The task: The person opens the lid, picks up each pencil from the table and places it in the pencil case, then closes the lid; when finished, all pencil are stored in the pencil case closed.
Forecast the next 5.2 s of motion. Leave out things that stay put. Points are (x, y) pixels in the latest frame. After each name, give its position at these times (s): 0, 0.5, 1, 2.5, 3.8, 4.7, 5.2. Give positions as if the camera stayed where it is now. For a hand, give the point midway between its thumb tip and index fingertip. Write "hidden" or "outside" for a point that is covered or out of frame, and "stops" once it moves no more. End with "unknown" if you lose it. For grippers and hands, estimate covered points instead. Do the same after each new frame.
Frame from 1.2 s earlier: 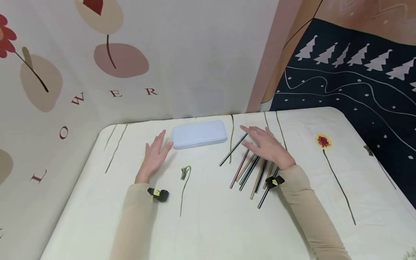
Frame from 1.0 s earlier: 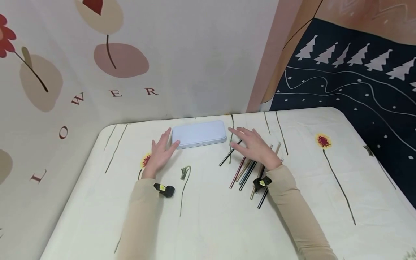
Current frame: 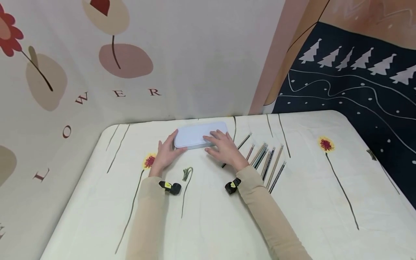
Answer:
left hand: (175, 139) (175, 138) (174, 138) (174, 139) (172, 143) (168, 143) (168, 144)
right hand: (199, 143) (200, 140) (198, 137) (198, 137) (212, 136) (211, 122) (210, 114)

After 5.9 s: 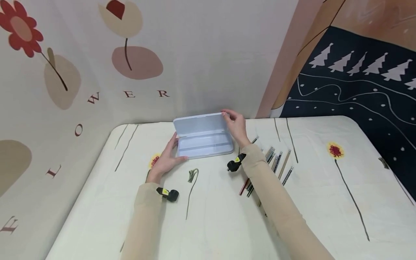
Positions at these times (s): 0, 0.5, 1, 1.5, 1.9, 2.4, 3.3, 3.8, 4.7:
black pencil: (252, 144) (252, 144) (252, 144) (252, 144) (252, 144) (241, 155) (241, 157) (240, 156) (220, 147)
right hand: (217, 112) (218, 111) (227, 115) (236, 122) (243, 129) (240, 145) (240, 154) (239, 153) (221, 146)

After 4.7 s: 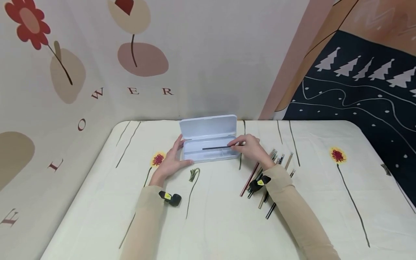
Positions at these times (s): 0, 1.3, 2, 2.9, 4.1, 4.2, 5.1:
black pencil: (223, 147) (207, 146) (208, 148) stops
right hand: (224, 147) (207, 145) (207, 143) (223, 141) (249, 161) stops

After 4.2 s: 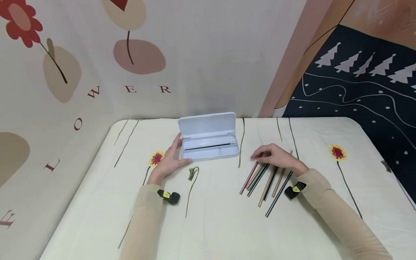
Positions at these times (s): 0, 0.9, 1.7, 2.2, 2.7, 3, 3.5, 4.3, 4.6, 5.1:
red pencil: (252, 171) (249, 166) (237, 161) (230, 151) (223, 145) (217, 144) (210, 141) (208, 144) (206, 146) (208, 141)
right hand: (249, 159) (248, 160) (244, 156) (238, 149) (231, 143) (224, 141) (214, 140) (213, 141) (210, 141) (218, 143)

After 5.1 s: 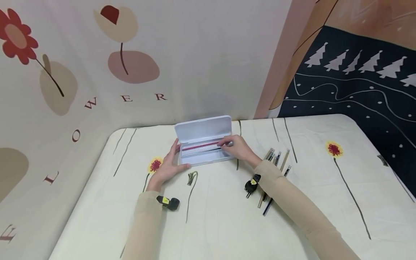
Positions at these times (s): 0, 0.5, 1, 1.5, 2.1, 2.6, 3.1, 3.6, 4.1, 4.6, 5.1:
yellow-gold pencil: (284, 162) (284, 162) (284, 162) (284, 162) (284, 162) (278, 178) (278, 177) (280, 177) (278, 173) (267, 166) (254, 163)
dark blue pencil: (272, 200) (272, 200) (272, 200) (272, 200) (272, 200) (272, 200) (273, 188) stops
right hand: (215, 147) (226, 147) (241, 147) (256, 154) (273, 167) (279, 173) (279, 173) (280, 175) (277, 173) (268, 166) (255, 162)

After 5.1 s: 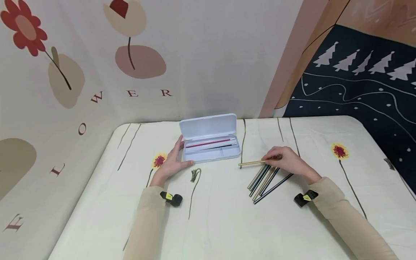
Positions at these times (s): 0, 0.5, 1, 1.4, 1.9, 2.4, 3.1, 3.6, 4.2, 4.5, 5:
yellow-gold pencil: (259, 162) (243, 158) (227, 155) (217, 149) (207, 145) stops
dark blue pencil: (274, 188) (274, 188) (271, 183) (285, 171) (278, 177) stops
right hand: (259, 162) (243, 157) (227, 155) (217, 149) (206, 143) (206, 142) (206, 144) (213, 144) (227, 150) (237, 149) (254, 151)

